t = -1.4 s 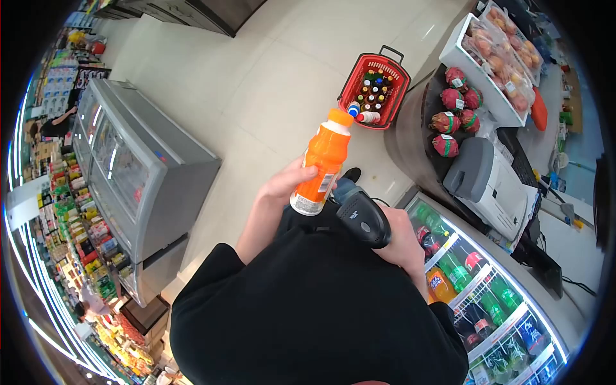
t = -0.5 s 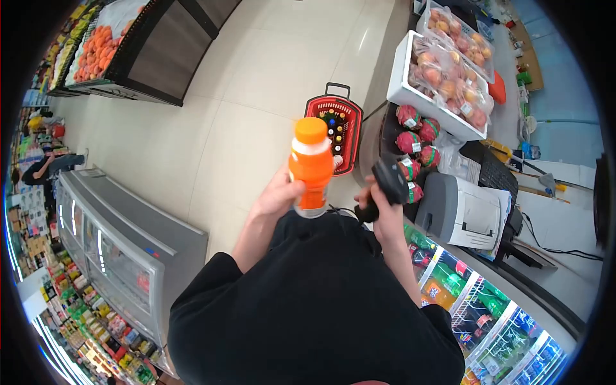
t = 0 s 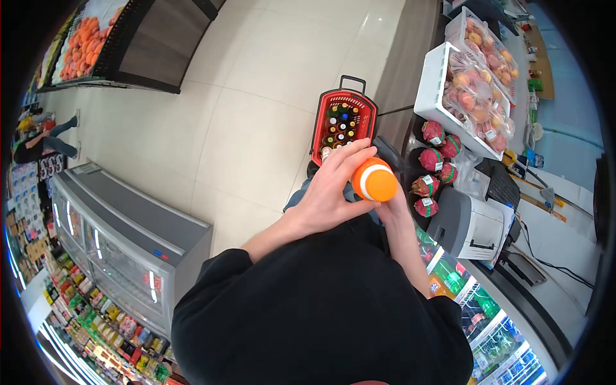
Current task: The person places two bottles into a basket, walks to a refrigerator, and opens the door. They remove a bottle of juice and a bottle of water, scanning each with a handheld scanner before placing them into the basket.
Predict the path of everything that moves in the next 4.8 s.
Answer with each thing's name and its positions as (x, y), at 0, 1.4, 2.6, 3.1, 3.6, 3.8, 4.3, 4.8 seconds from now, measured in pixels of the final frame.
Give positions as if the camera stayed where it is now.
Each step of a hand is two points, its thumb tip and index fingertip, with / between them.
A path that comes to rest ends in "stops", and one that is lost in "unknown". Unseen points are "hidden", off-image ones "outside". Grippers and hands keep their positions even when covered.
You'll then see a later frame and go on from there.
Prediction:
orange drink bottle: (372, 181) (337, 143) (339, 150) (337, 164) (346, 164) (344, 164) (343, 162) (340, 161)
black handheld barcode scanner: (388, 157) (404, 166) (410, 168) stops
left hand: (375, 203)/(374, 149) (343, 146)/(335, 138) (344, 155)/(342, 151) (345, 166)/(339, 162) (355, 169)/(349, 163) (355, 172)/(349, 163) (348, 171)/(345, 165) (345, 170)/(333, 155)
right hand: (383, 165)/(372, 159) (397, 171)/(397, 165) (400, 173)/(399, 163) (401, 175)/(399, 164) (402, 172)/(401, 161) (401, 173)/(400, 162) (401, 172)/(400, 162) (400, 167)/(401, 163)

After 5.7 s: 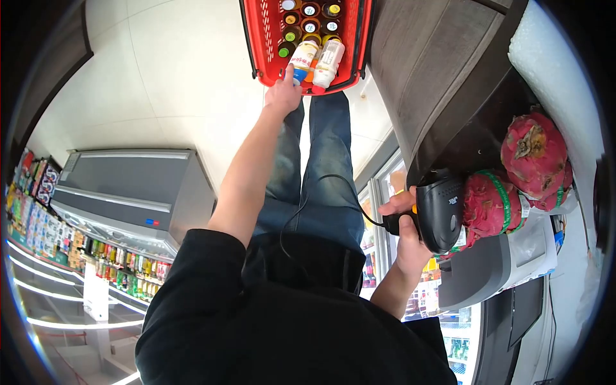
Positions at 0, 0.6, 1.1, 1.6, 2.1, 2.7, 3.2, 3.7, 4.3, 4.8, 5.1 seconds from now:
black handheld barcode scanner: (436, 213) (435, 214) (436, 215) (436, 215) (437, 218) (413, 198) (356, 242) (288, 249) (246, 248) (258, 254) (263, 259)
white bottle with blue cap: (302, 62) (296, 63) (295, 62) (288, 69) (291, 63) (292, 66) (292, 66) (292, 66) hidden hidden hidden
left hand: (299, 86)/(287, 64) (291, 94)/(290, 71) (287, 90)/(273, 71) (286, 90)/(273, 87) (282, 81)/(270, 75) (251, 144)/(239, 128) (219, 140)/(215, 106) (279, 198)/(275, 178) (286, 255)/(289, 243) (304, 253)/(305, 245) (309, 257)/(310, 251)
right hand: (401, 217)/(407, 192) (400, 215)/(408, 184) (402, 216)/(409, 183) (403, 216)/(411, 185) (401, 215)/(412, 186) (385, 214)/(402, 204) (344, 245)/(344, 241) (286, 248)/(282, 244) (243, 248)/(241, 243) (258, 256)/(255, 250) (264, 261)/(261, 256)

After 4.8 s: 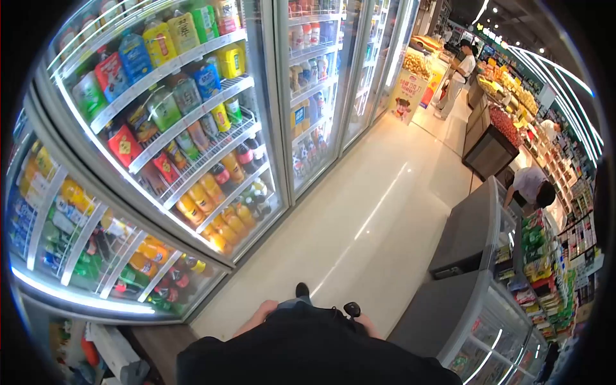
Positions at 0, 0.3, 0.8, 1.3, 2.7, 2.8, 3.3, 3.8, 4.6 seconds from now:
black handheld barcode scanner: (352, 311) (366, 282) (384, 239) (403, 231) (397, 79) (400, 75) (407, 61) (384, 65) (361, 68)
glass refrigerator door: (367, 75) (367, 75) (367, 75) (367, 75) (367, 75) (367, 75) (367, 75) (367, 75) (367, 42)
left hand: (279, 305)/(278, 305) (287, 279)/(284, 282) (309, 240)/(305, 242) (354, 198)/(350, 200) (385, 99)/(384, 103) (383, 93)/(381, 95) (379, 85)/(376, 87) (388, 76)/(382, 74) (376, 73)/(372, 71)
right hand: (348, 318)/(352, 316) (361, 288)/(364, 289) (382, 243)/(384, 244) (400, 234)/(400, 238) (395, 78)/(395, 79) (399, 73)/(398, 74) (408, 60)/(406, 59) (384, 65)/(381, 67) (361, 62)/(362, 56)

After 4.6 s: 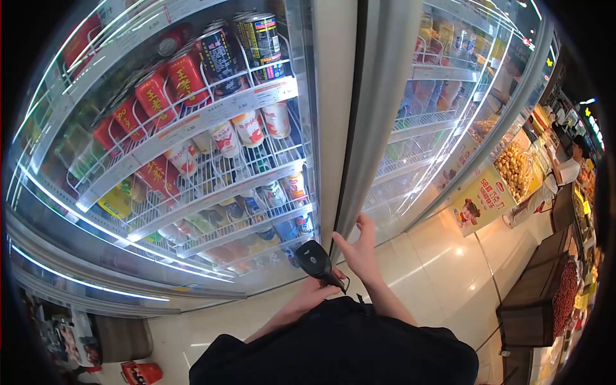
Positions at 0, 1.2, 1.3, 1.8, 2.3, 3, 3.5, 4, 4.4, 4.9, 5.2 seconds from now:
black handheld barcode scanner: (316, 262) (301, 270) (297, 270) (323, 255) (413, 311) (484, 323) (488, 304) (437, 253) (416, 242) (424, 247) (438, 250)
glass refrigerator door: (438, 125) (444, 112) (453, 109) (515, 156) (527, 183) (519, 207) (519, 217) (512, 203) (515, 210) (521, 209) (521, 209)
left hand: (338, 291)/(340, 277) (326, 306)/(330, 296) (324, 304)/(328, 293) (341, 295)/(344, 285) (420, 335)/(426, 317) (476, 348)/(482, 334) (479, 328)/(478, 317) (442, 276)/(431, 275) (426, 263)/(418, 263) (430, 272)/(420, 264) (436, 278)/(435, 261)
right hand: (336, 235)/(356, 213) (332, 230)/(346, 218) (334, 230)/(347, 218) (371, 274)/(376, 271) (416, 312)/(420, 301) (453, 334)/(453, 329) (463, 321)/(455, 317) (449, 316)/(455, 315) (442, 313)/(449, 309) (433, 263)/(432, 254) (435, 258)/(432, 254)

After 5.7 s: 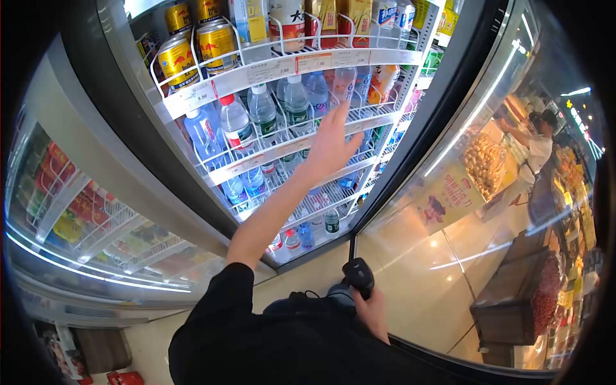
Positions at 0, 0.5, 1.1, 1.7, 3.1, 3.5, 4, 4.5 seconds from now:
black handheld barcode scanner: (359, 277) (363, 276) (370, 277) (371, 275) (359, 277) (337, 292) (339, 294) (327, 295)
clear soda water bottle with yellow cap and pink label: (343, 87) (346, 82) (363, 112) (327, 249) (303, 259) (289, 260) (282, 262) (294, 259)
left hand: (360, 136)/(343, 102) (361, 81)/(338, 56) (373, 124)/(360, 93) (319, 242)/(310, 213) (294, 279)/(314, 251) (272, 268)/(298, 250) (250, 262)/(288, 247) (273, 258)/(293, 248)
right hand: (354, 288)/(358, 282) (357, 287)/(360, 284) (362, 286)/(364, 283) (365, 280)/(359, 272) (343, 289)/(339, 278) (326, 308)/(330, 295) (325, 310)/(327, 292) (322, 312)/(323, 295)

